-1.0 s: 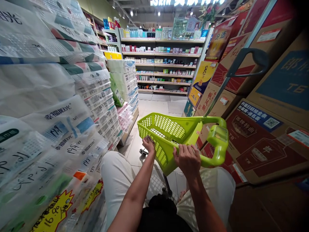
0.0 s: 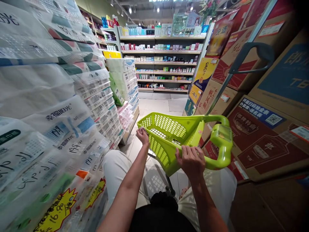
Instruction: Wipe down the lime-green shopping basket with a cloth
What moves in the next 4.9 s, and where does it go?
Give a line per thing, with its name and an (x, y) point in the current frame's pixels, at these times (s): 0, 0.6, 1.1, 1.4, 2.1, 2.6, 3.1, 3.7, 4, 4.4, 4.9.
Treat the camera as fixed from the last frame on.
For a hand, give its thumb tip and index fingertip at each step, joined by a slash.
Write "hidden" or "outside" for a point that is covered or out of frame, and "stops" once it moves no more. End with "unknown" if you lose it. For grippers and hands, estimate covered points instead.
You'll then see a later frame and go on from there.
small grey-pink cloth: (142, 131) (142, 138) (141, 134) (140, 133) (138, 127) (144, 128) (156, 135) (167, 140) (179, 145) (170, 147) (179, 155)
right hand: (179, 149)/(182, 149) (177, 149)/(181, 148) (179, 151)/(183, 149) (179, 150)/(183, 149) (178, 150)/(182, 149) (178, 151)/(181, 149) (205, 155)/(205, 151) (217, 158)/(209, 159) (205, 155)/(200, 157) (203, 153)/(197, 154) (202, 153)/(194, 153)

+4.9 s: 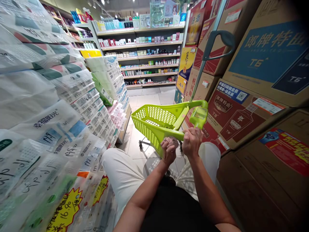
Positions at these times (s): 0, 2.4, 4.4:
small grey-pink cloth: (170, 142) (147, 134) hidden
left hand: (172, 148)/(171, 146) (147, 132)/(147, 132) unknown

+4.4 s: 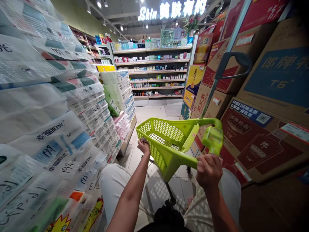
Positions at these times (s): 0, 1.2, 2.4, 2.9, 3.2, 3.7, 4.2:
lime-green shopping basket cart: (170, 140) (171, 148) (172, 145) (175, 146) stops
small grey-pink cloth: hidden hidden (134, 161) (136, 161) (139, 161) (146, 161) (148, 163)
right hand: (200, 163)/(195, 163) (203, 143)/(202, 144) (174, 150)/(177, 152) (177, 150)/(181, 153) (178, 150)/(182, 153) stops

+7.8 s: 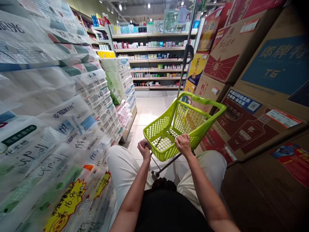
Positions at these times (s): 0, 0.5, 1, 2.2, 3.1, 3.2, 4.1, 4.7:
small grey-pink cloth: (144, 143) (143, 138) (143, 136) (156, 151) (147, 145) (155, 152) (148, 145) (152, 139)
left hand: (147, 146)/(145, 143) (145, 142)/(144, 139) (144, 139)/(145, 136) (154, 154)/(159, 148) (149, 151)/(146, 146) (154, 154)/(153, 150) (148, 147)/(147, 144) (152, 136)/(153, 137)
right hand: (175, 139)/(176, 144) (175, 140)/(176, 146) (174, 140)/(175, 146) (174, 141)/(175, 146) (163, 148)/(166, 154) (164, 146)/(167, 153) (170, 152)/(175, 159) (169, 149)/(173, 154)

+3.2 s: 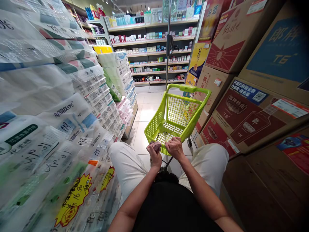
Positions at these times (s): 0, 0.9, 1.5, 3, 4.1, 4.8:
small grey-pink cloth: (156, 146) (149, 140) (153, 134) hidden (155, 140) (158, 141)
left hand: (155, 148)/(154, 145) (149, 142)/(148, 139) (152, 131)/(153, 132) unknown
right hand: (165, 141)/(168, 148) (171, 146)/(176, 152) (170, 144)/(174, 148) (172, 145)/(177, 150) (175, 144)/(179, 150) (180, 144)/(182, 149)

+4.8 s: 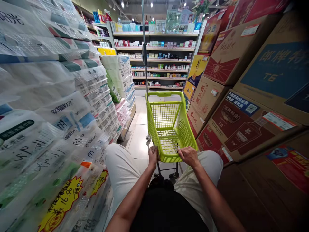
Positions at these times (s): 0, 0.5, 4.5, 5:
lime-green shopping basket cart: (168, 129) (168, 129) (161, 129) (159, 129)
small grey-pink cloth: (156, 146) (158, 147) (142, 131) (139, 133)
right hand: (177, 150)/(179, 156) (169, 154)/(169, 158) (171, 153)/(173, 159) (173, 152)/(176, 158)

